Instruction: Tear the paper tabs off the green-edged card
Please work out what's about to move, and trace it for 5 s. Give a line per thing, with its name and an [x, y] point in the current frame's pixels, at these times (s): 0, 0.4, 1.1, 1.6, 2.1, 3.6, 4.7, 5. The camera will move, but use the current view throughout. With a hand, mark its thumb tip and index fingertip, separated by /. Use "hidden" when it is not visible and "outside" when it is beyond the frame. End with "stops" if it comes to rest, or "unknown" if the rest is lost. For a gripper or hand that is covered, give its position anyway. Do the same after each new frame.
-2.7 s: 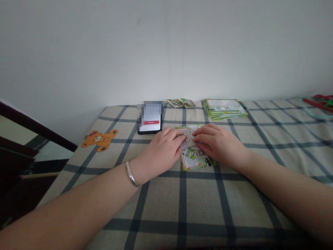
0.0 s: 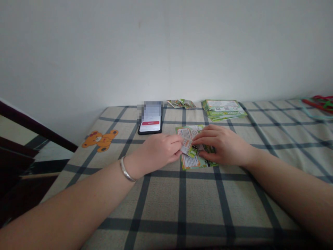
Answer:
left hand: [181, 152]/[179, 150] [180, 150]/[179, 150] [181, 145]/[175, 147] [181, 144]/[175, 147] [182, 145]/[176, 147] [183, 148]/[184, 145] [176, 153]/[185, 156] [176, 153]/[184, 157]
right hand: [201, 153]/[192, 146] [198, 151]/[193, 150] [194, 143]/[202, 149] [192, 141]/[203, 147] [192, 144]/[191, 142] [195, 150]/[192, 153] [201, 148]/[199, 151] [203, 148]/[200, 152]

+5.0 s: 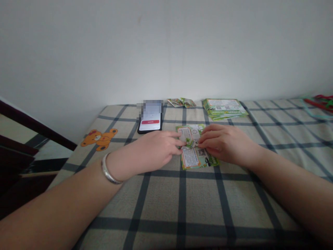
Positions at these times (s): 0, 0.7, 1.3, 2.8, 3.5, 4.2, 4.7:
small folded printed paper piece: [190, 143] [190, 142] [188, 142] [189, 137] [191, 136] [190, 137] [190, 142]
left hand: [176, 152]/[185, 157] [181, 149]/[182, 150] [183, 146]/[187, 141] [183, 137]/[185, 134] [189, 145]/[191, 136] [186, 141]/[190, 133] [185, 143]/[191, 140]
right hand: [204, 147]/[201, 151] [202, 144]/[199, 145] [196, 143]/[196, 144] [195, 142]/[192, 142] [195, 142]/[197, 142] [194, 138]/[192, 136] [197, 141]/[192, 141]

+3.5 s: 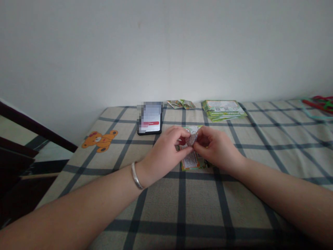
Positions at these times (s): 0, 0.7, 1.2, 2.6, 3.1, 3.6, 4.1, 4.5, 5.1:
small folded printed paper piece: [191, 140] [191, 140] [190, 145] [190, 148] [189, 149] [189, 147] [189, 147] [191, 142] [194, 144]
left hand: [190, 148]/[191, 140] [186, 144]/[190, 136] [186, 146]/[192, 143] [183, 154]/[188, 155] [181, 154]/[186, 155] [182, 151]/[186, 149] [184, 148]/[186, 142] [185, 144]/[186, 139] [189, 146]/[191, 147]
right hand: [195, 145]/[197, 145] [194, 141]/[192, 139] [197, 144]/[192, 144] [200, 155]/[192, 157] [194, 154]/[196, 157] [191, 153]/[192, 143] [191, 156]/[192, 145] [193, 150]/[196, 150] [193, 148]/[195, 147]

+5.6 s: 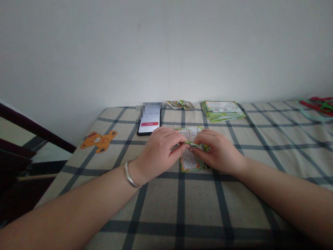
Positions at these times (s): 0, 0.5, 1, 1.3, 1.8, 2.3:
right hand: [192, 148]/[197, 151] [193, 147]/[197, 151] [194, 143]/[195, 146] [194, 146]/[194, 148] [195, 146]/[193, 148] [193, 147]/[191, 147]

